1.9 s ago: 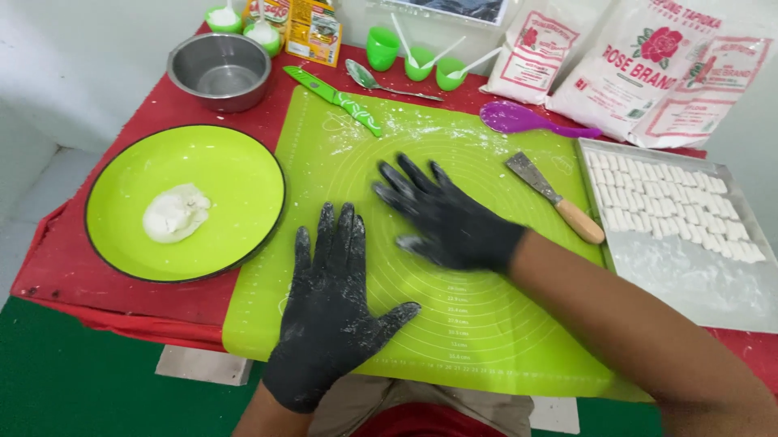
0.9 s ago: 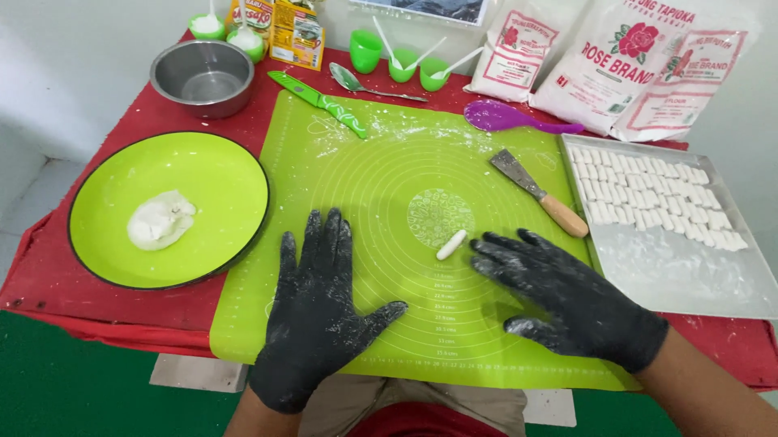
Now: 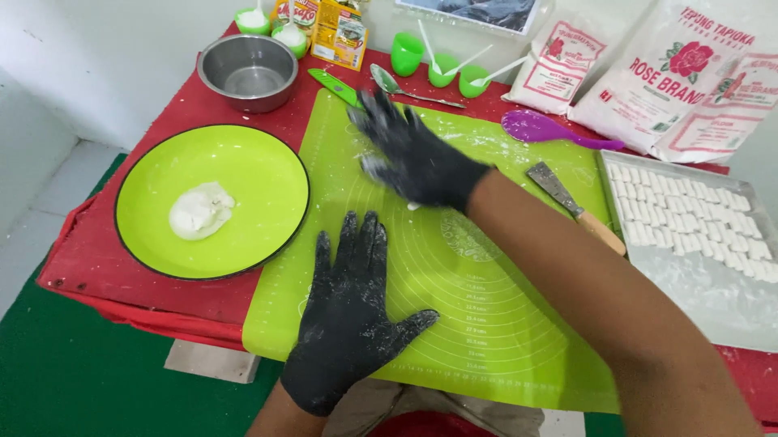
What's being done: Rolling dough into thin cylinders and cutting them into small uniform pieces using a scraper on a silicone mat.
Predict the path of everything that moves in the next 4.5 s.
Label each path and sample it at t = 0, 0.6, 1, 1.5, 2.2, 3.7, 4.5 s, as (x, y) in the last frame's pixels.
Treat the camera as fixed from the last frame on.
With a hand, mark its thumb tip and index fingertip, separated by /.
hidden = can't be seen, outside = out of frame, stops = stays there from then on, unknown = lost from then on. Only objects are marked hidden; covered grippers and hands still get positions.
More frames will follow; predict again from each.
white dough cylinder: (413, 205) (492, 256) (461, 230) (430, 205) stops
right hand: (366, 166)/(350, 112) (522, 327)/(510, 257) (369, 200)/(355, 146) (415, 210)/(433, 162) (445, 208)/(432, 176) (411, 225)/(428, 182) (416, 224)/(429, 166)

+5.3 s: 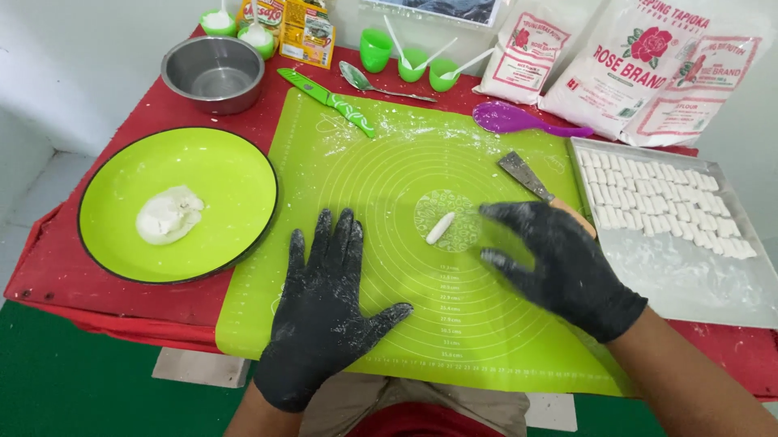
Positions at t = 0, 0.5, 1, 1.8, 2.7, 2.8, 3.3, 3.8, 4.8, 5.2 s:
white dough cylinder: (440, 227) (439, 227) (440, 226) (397, 199) (397, 199) (451, 245) (400, 198) stops
right hand: (480, 260)/(481, 215) (432, 244)/(454, 216) (432, 242)/(448, 225) (333, 140)/(300, 93) (493, 295)/(488, 237) (464, 294)/(457, 225) (330, 143)/(307, 88) (415, 280)/(393, 213) (325, 150)/(302, 91) (381, 247)/(362, 185)

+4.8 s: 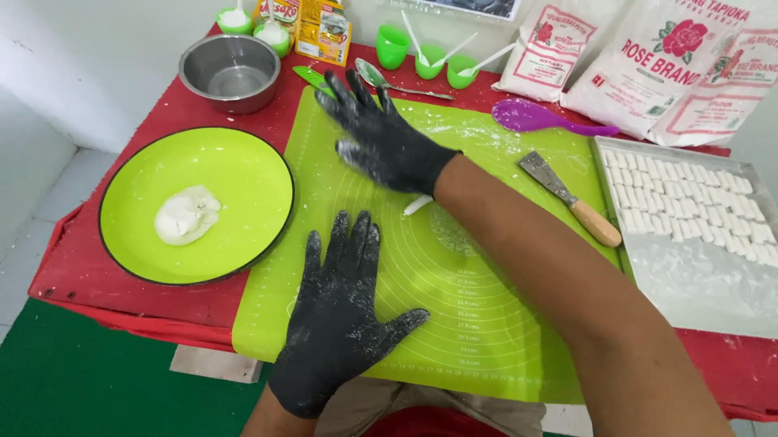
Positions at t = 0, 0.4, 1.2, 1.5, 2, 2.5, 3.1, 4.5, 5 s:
white dough cylinder: (417, 204) (415, 204) (411, 205) (409, 205) (428, 222) (453, 246) (402, 198) (395, 212) (409, 199)
metal scraper with wooden handle: (570, 200) (570, 200) (570, 200) (570, 200) (570, 200) (570, 200) (570, 200) (570, 200) (559, 182)
right hand: (342, 150)/(320, 89) (398, 249)/(380, 185) (403, 243)/(387, 181) (331, 149)/(308, 90) (446, 301)/(418, 225) (450, 280)/(440, 204) (338, 133)/(315, 78) (328, 170)/(306, 115) (446, 168)/(438, 131)

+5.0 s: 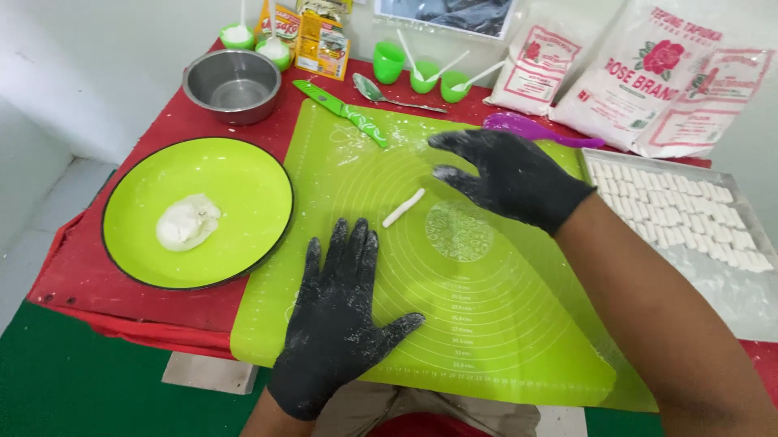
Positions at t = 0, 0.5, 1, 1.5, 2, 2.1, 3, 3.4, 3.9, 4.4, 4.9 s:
metal scraper with wooden handle: (548, 190) (539, 175) (511, 197) (525, 202) (561, 224) (561, 224) (561, 224) (561, 224) (523, 163) (522, 138) (445, 159)
left hand: (423, 316)/(371, 233) (421, 314)/(378, 236) (420, 275)/(386, 204) (418, 279)/(384, 213) stops
right hand: (441, 177)/(433, 142) (546, 208)/(531, 175) (505, 198)/(498, 160) (521, 214)/(518, 194) (441, 212)/(429, 176) (430, 209)/(417, 175) (424, 197)/(415, 184) (499, 195)/(509, 162) (524, 172)/(531, 151) (512, 135)/(517, 121) (431, 167)/(432, 162)

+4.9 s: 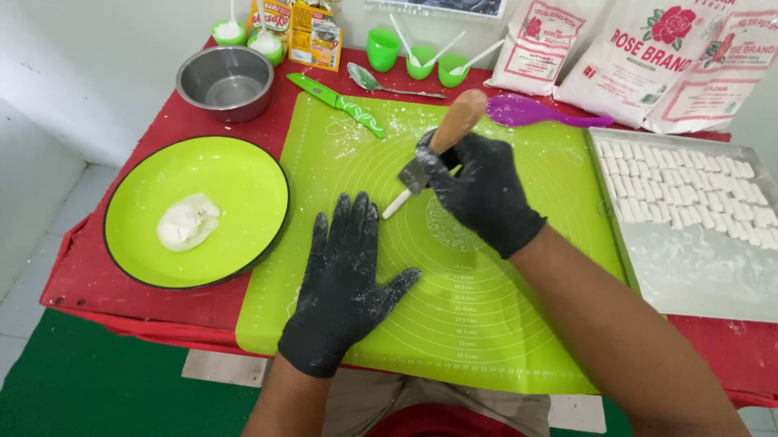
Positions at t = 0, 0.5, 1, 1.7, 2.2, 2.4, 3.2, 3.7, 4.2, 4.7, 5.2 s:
short white dough piece: hidden hidden hidden hidden hidden (410, 189) (410, 189) (411, 188) (412, 188) (411, 188) (416, 174)
metal scraper with wooden handle: (436, 147) (420, 156) (419, 158) (400, 162) (406, 160) (435, 137) (463, 136) (460, 139) (457, 145) (451, 151) (459, 140)
right hand: (425, 156)/(426, 151) (408, 171)/(414, 165) (404, 174)/(411, 168) (395, 172)/(407, 178) (395, 174)/(402, 173) (416, 148)/(420, 141) (451, 138)/(450, 146) (447, 143)/(449, 150) (444, 153)/(444, 160) (441, 159)/(442, 167) (453, 143)/(448, 145)

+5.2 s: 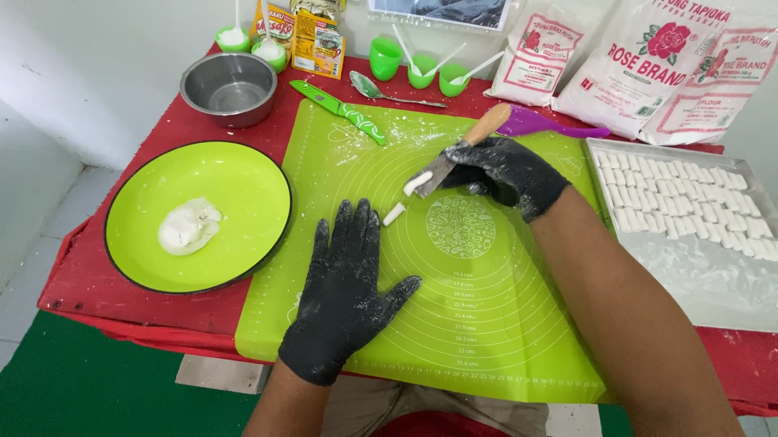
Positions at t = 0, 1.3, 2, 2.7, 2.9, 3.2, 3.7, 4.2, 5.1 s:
short white dough piece: (417, 182) (648, 223) (763, 205) outside (751, 265) (687, 247) (677, 244) (667, 238) (654, 239)
metal scraper with wooden handle: (459, 149) (712, 259) (745, 236) outside (742, 290) (670, 265) (660, 265) (653, 265) (648, 271)
left hand: (416, 278)/(374, 213) (664, 251)/(660, 257) (690, 215)/(684, 234) (577, 246)/(583, 201) (570, 250)/(571, 202) (571, 252)/(570, 203) (569, 253)/(568, 204) stops
right hand: (453, 151)/(448, 153) (688, 260)/(704, 234) (730, 271)/(738, 239) outside (758, 319)/(737, 278) (692, 308)/(677, 274) (685, 297)/(664, 263) (676, 293)/(654, 255) (668, 302)/(652, 270)

